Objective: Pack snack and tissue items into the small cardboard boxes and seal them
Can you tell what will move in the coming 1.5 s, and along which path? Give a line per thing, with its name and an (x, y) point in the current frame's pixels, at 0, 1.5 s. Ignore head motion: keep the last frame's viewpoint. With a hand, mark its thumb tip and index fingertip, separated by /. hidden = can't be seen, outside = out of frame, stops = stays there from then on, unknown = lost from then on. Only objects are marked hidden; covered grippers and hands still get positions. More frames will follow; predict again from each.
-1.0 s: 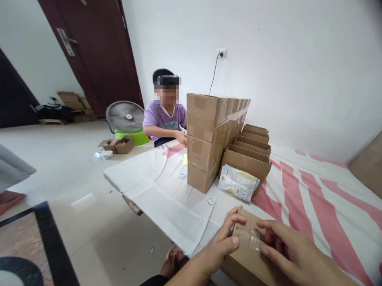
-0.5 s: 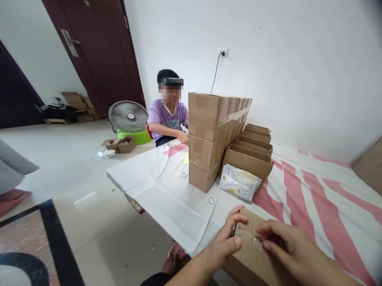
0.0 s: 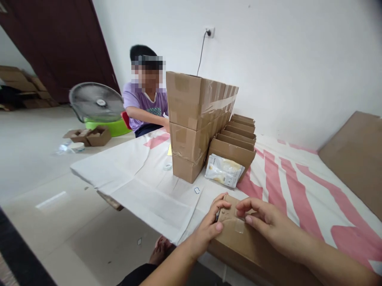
left hand: (221, 225)/(230, 207) (231, 217)/(229, 205)
right hand: (244, 216)/(237, 213) outside

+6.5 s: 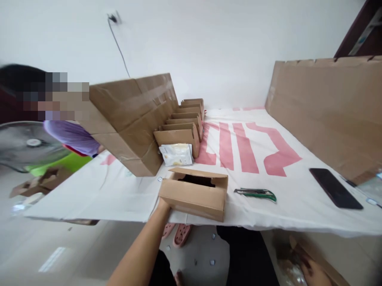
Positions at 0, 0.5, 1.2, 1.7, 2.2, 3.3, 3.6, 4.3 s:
small cardboard box: hidden (195, 194) (195, 194) (197, 198) (198, 199) (161, 168) stops
yellow snack box: hidden hidden (194, 196) (194, 196) (190, 197) (178, 135) (163, 116) (162, 119)
right hand: (297, 260)/(293, 262) (252, 206)/(245, 198) (215, 206)/(221, 196) (222, 230)/(211, 177) (211, 202)/(208, 191) (192, 130)/(191, 119) (171, 117)/(177, 104) (172, 129)/(173, 118)

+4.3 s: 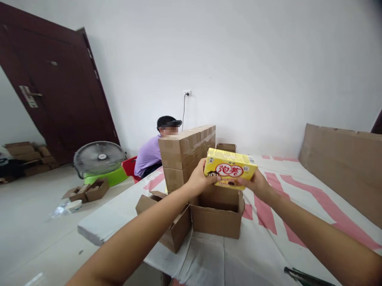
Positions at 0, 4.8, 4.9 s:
small cardboard box: (217, 211) (210, 199) (215, 199)
yellow snack box: (230, 169) (221, 235) (221, 234)
left hand: (220, 179)/(215, 162) (211, 251)/(206, 223) (213, 249)/(208, 224)
right hand: (236, 179)/(234, 168) (225, 220)/(226, 196) (228, 216)/(228, 194)

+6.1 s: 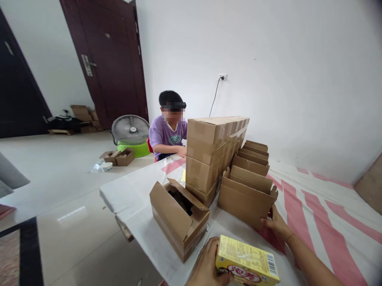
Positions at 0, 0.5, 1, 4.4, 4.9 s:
small cardboard box: (246, 199) (244, 190) (249, 188) stops
yellow snack box: (247, 263) (246, 264) (239, 239) (238, 206) (238, 206)
small cardboard box: (179, 218) (179, 218) (179, 218) outside outside
left hand: (226, 281)/(228, 245) (229, 275)/(228, 243) (225, 245)/(220, 219) unknown
right hand: (262, 217)/(264, 197) (256, 211)/(260, 193) outside outside outside

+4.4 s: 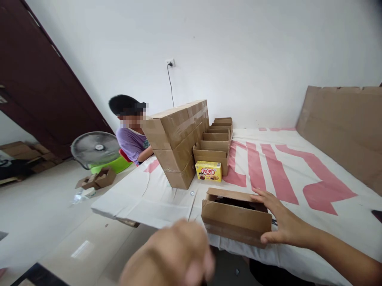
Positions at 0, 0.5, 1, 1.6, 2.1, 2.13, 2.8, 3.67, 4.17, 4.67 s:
green utility knife: (311, 228) (311, 228) (311, 228) (311, 228) (311, 228) (311, 228) (311, 228) (262, 181) (217, 192) hidden
right hand: (260, 235)/(251, 198) (259, 216)/(248, 204) (260, 201)/(253, 198) (258, 210)/(251, 207) (256, 212)/(249, 201) (256, 212)/(249, 202) (279, 210)/(273, 201) (274, 186)/(263, 177) (227, 191)/(217, 190) unknown

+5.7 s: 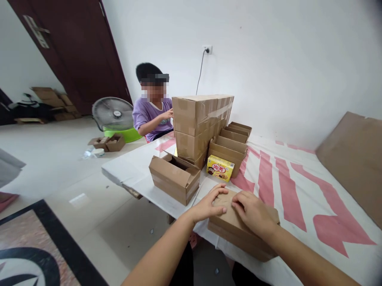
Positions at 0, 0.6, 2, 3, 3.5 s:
small cardboard box: (242, 224) (244, 224) (247, 220) (250, 224) (251, 227)
left hand: (229, 212)/(229, 193) (228, 212)/(228, 194) (229, 206)/(224, 187) (222, 245)/(230, 236) (214, 241)/(217, 237)
right hand: (235, 202)/(233, 205) (254, 194)/(251, 199) outside (270, 256)/(267, 245) (269, 231)/(266, 226)

